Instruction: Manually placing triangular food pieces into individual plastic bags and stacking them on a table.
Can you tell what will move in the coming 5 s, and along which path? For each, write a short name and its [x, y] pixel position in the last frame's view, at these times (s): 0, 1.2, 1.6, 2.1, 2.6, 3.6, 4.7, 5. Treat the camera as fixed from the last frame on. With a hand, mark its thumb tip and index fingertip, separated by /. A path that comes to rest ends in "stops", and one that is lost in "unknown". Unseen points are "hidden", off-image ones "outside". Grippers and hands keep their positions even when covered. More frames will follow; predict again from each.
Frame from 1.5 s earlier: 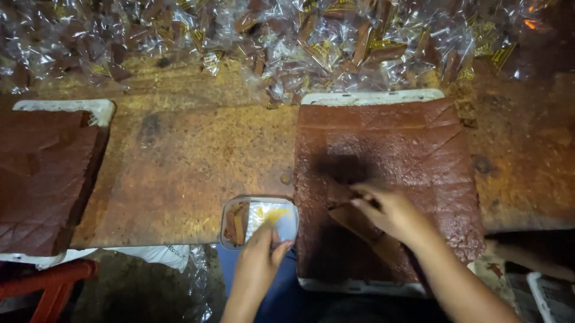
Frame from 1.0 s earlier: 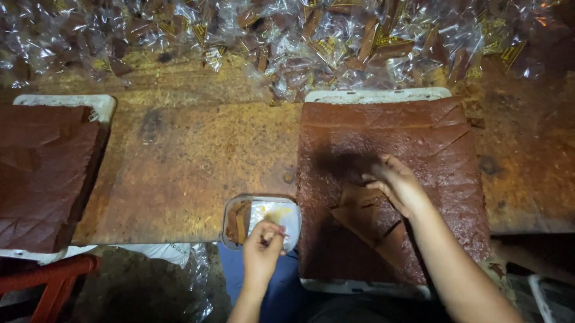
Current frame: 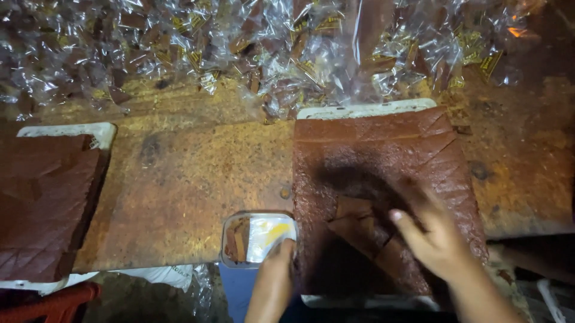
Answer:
brown cake piece: [359, 235] hidden [347, 219] [305, 235] [323, 237] hidden hidden hidden
brown cake piece: hidden hidden hidden [360, 229] [360, 219] [360, 203] hidden hidden
brown cake piece: [392, 262] [392, 262] [392, 262] [392, 262] [392, 262] [392, 262] [393, 269] [318, 243]
clear plastic bag with yellow label: [277, 233] [354, 199] hidden hidden hidden hidden hidden hidden
clear plastic bag with yellow label: hidden [266, 230] [270, 230] [285, 219] [293, 208] hidden hidden hidden
clear plastic bag with yellow label: hidden hidden hidden hidden hidden hidden [274, 231] [293, 216]
left hand: [286, 272]/[295, 253] [298, 237]/[295, 230] [283, 243]/[289, 243] [296, 248]/[303, 213] [317, 246]/[321, 211] [287, 251]/[298, 232] [287, 250]/[290, 245] [307, 252]/[319, 234]
right hand: [395, 213]/[392, 180] [383, 220]/[384, 211] [354, 232]/[343, 206] [322, 248]/[312, 241] [338, 247]/[330, 236] [373, 205]/[374, 187] [395, 275]/[407, 272] [349, 256]/[335, 245]

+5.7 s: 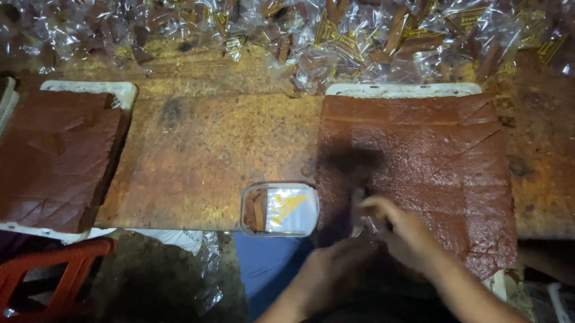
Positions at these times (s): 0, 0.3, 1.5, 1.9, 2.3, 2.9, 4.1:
brown cake piece: hidden hidden [369, 193] [369, 193] [383, 191] [346, 200] hidden
clear plastic bag with yellow label: hidden hidden [296, 201] [295, 202] [299, 197] [337, 187] hidden
left hand: [360, 272]/[378, 246] [279, 236]/[276, 227] [302, 235]/[301, 227] [319, 222]/[313, 204] [308, 213]/[311, 213] [328, 216]/[338, 188] [311, 208]/[316, 212]
right hand: [375, 228]/[363, 207] [317, 221]/[324, 214] [377, 239]/[361, 218] [377, 240]/[357, 218] [386, 204]/[387, 181] [360, 232]/[331, 207] [382, 191]/[386, 178]

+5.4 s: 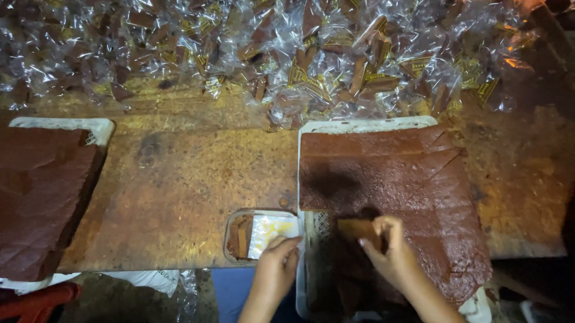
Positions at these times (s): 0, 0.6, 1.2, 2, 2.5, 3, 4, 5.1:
brown cake piece: [358, 231] [335, 158] hidden hidden hidden hidden hidden hidden
brown cake piece: hidden hidden hidden [347, 303] [319, 249] hidden hidden hidden
brown cake piece: hidden hidden hidden hidden hidden [313, 186] [312, 228] hidden
clear plastic bag with yellow label: [277, 231] [336, 158] hidden hidden hidden hidden hidden hidden
clear plastic bag with yellow label: hidden hidden hidden [275, 233] [296, 220] hidden hidden hidden
clear plastic bag with yellow label: hidden hidden hidden hidden hidden [273, 235] [299, 219] hidden
clear plastic bag with yellow label: hidden hidden hidden hidden hidden hidden [267, 243] [311, 227]
left hand: [296, 251]/[303, 238] [298, 248]/[292, 231] [295, 250]/[298, 221] [281, 250]/[287, 244] [305, 261]/[315, 228] [301, 255]/[288, 261] [323, 274]/[329, 251] [328, 267]/[340, 250]
right hand: [365, 243]/[379, 225] [369, 210]/[367, 175] [326, 243]/[309, 232] [344, 315]/[348, 299] [325, 259]/[321, 246] [304, 212]/[290, 197] [335, 246]/[336, 227] [325, 222]/[315, 206]

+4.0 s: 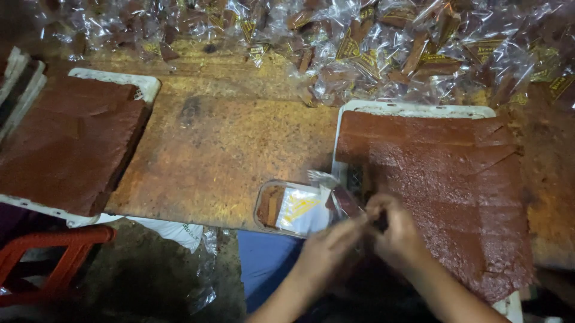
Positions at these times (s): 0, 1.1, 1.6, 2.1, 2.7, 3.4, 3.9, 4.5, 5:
brown cake piece: hidden hidden [353, 154] [390, 196] hidden hidden hidden hidden hidden
brown cake piece: hidden hidden hidden hidden [382, 197] [337, 221] [267, 177] hidden hidden
clear plastic bag with yellow label: [301, 210] [348, 201] hidden hidden hidden hidden hidden hidden hidden
clear plastic bag with yellow label: hidden [301, 208] [303, 205] [339, 216] hidden hidden hidden hidden hidden
clear plastic bag with yellow label: hidden hidden hidden [300, 206] [303, 207] [310, 194] [265, 176] hidden hidden
clear plastic bag with yellow label: hidden hidden hidden hidden hidden hidden [310, 211] [309, 209] [328, 195]
left hand: [352, 248]/[364, 226] [359, 242]/[375, 227] [319, 224]/[322, 219] [334, 238]/[352, 215] [308, 242]/[322, 231] [326, 230]/[341, 204] [290, 197]/[298, 192] [300, 206]/[303, 197] [355, 246]/[353, 207]
right hand: [366, 224]/[371, 206] [360, 199]/[352, 182] [347, 141]/[355, 159] [411, 211]/[416, 198] [429, 177]/[432, 144] [359, 239]/[334, 228] [346, 238]/[342, 214] [377, 243]/[371, 210] [367, 224]/[369, 230]

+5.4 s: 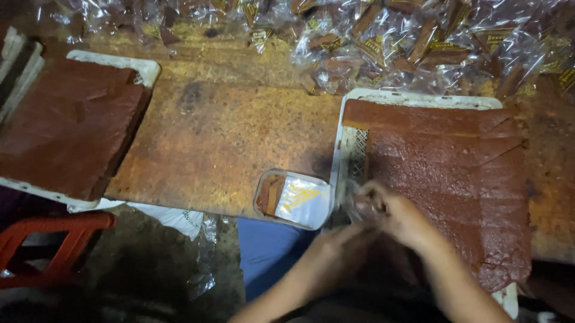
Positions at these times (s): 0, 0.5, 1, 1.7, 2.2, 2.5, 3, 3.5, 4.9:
brown cake piece: [358, 111] [353, 107] [407, 169] hidden hidden hidden hidden hidden hidden
brown cake piece: hidden hidden [393, 191] [393, 191] [382, 209] [351, 207] hidden hidden hidden
clear plastic bag with yellow label: hidden hidden hidden [308, 196] [310, 194] [329, 173] hidden hidden hidden
left hand: [361, 249]/[379, 237] [322, 218]/[327, 216] [316, 207]/[330, 201] [319, 225]/[326, 218] [326, 206]/[339, 195] [337, 205]/[351, 178] [311, 228]/[327, 216] [320, 215]/[324, 209] [326, 213]/[331, 214]
right hand: [359, 213]/[359, 199] [332, 143]/[342, 115] [417, 181]/[426, 177] [457, 182]/[475, 148] [364, 230]/[367, 200] [357, 228]/[355, 200] [406, 197]/[394, 200] [374, 278]/[357, 251] [391, 290]/[365, 256]

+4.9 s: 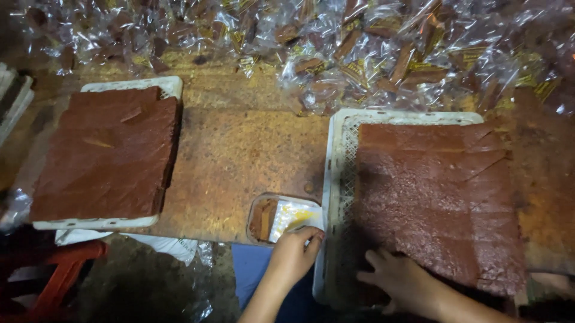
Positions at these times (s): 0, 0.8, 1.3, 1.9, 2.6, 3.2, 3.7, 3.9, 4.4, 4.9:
brown cake piece: hidden [380, 231] [341, 218] hidden hidden hidden hidden hidden hidden hidden
brown cake piece: hidden hidden [429, 219] [429, 219] [413, 204] hidden hidden hidden hidden hidden
brown cake piece: hidden hidden hidden hidden hidden hidden [384, 212] [399, 194] hidden hidden
clear plastic bag with yellow label: [300, 219] [298, 217] [320, 220] hidden hidden hidden hidden hidden hidden hidden
clear plastic bag with yellow label: hidden hidden hidden [298, 219] [301, 221] [363, 103] hidden hidden hidden hidden
clear plastic bag with yellow label: hidden hidden hidden hidden hidden [295, 221] [298, 218] [298, 217] [362, 252] hidden
left hand: [319, 237]/[323, 236] [305, 233]/[312, 231] [321, 239]/[331, 214] [312, 243]/[312, 245] [307, 244]/[319, 222] [322, 246]/[324, 234] [316, 239]/[316, 232] [310, 234]/[327, 225] [330, 251]/[343, 242] [309, 239]/[319, 229]
right hand: [389, 312]/[360, 278] [378, 244]/[383, 217] [362, 237]/[349, 225] [467, 195]/[451, 170] [420, 216]/[416, 202] [390, 215]/[383, 189] [390, 223]/[396, 215] [405, 211]/[410, 201] [398, 243]/[370, 234] [363, 248]/[361, 218]

